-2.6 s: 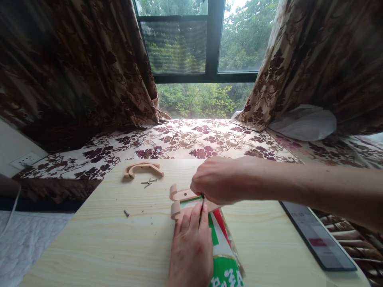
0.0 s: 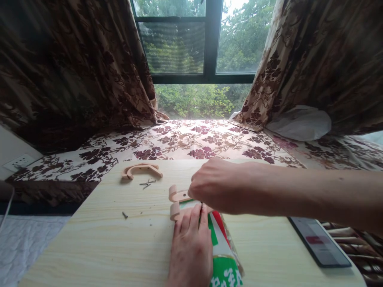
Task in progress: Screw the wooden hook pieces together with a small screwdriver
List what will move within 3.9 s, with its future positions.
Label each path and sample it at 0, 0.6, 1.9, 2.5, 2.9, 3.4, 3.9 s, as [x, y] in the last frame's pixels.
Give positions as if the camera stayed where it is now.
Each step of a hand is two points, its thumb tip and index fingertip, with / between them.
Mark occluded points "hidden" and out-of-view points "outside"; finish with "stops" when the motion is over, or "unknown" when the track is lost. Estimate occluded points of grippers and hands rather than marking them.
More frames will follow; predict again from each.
small black-handled screwdriver: [202, 203] [203, 195] [200, 199] [202, 198] [203, 197] [202, 199] [214, 189]
right hand: [205, 199]/[208, 202] [208, 192]/[208, 196] [205, 192]/[207, 201] [207, 191]/[209, 199] [210, 193]/[211, 196] [208, 190]/[211, 195] [216, 192]/[219, 195]

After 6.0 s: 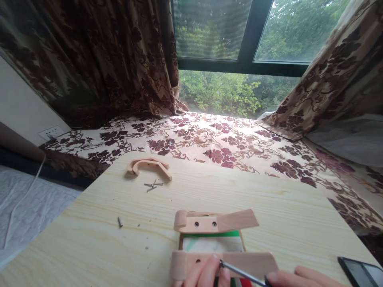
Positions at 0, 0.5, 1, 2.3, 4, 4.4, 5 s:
small black-handled screwdriver: hidden hidden hidden outside [241, 255] [240, 269] [237, 271]

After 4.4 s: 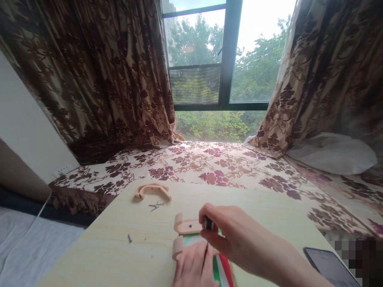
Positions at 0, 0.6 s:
right hand: [209, 229]/[207, 229] [212, 223]/[209, 221]

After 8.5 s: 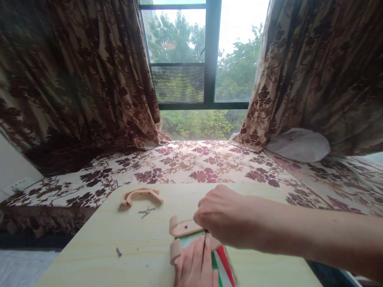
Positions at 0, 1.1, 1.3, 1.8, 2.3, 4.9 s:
small black-handled screwdriver: [206, 230] outside outside outside outside [208, 231]
left hand: [211, 267]/[207, 248] [212, 270]/[211, 241] [213, 270]/[213, 241] [214, 270]/[214, 240] [215, 270]/[215, 239] outside/[206, 262]

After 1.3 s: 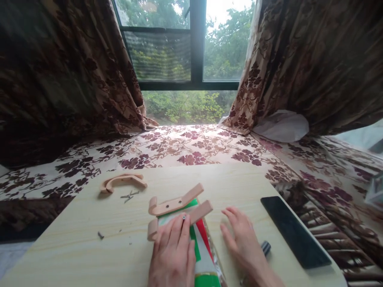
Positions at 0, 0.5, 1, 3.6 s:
small black-handled screwdriver: [261, 255] [261, 255] [261, 255] [175, 212]
left hand: [188, 243]/[189, 218] [188, 243]/[189, 218] [190, 243]/[190, 217] [191, 266]/[183, 237]
right hand: [227, 229]/[223, 215] [273, 226]/[266, 216] [290, 241]/[277, 230] [191, 213]/[194, 217]

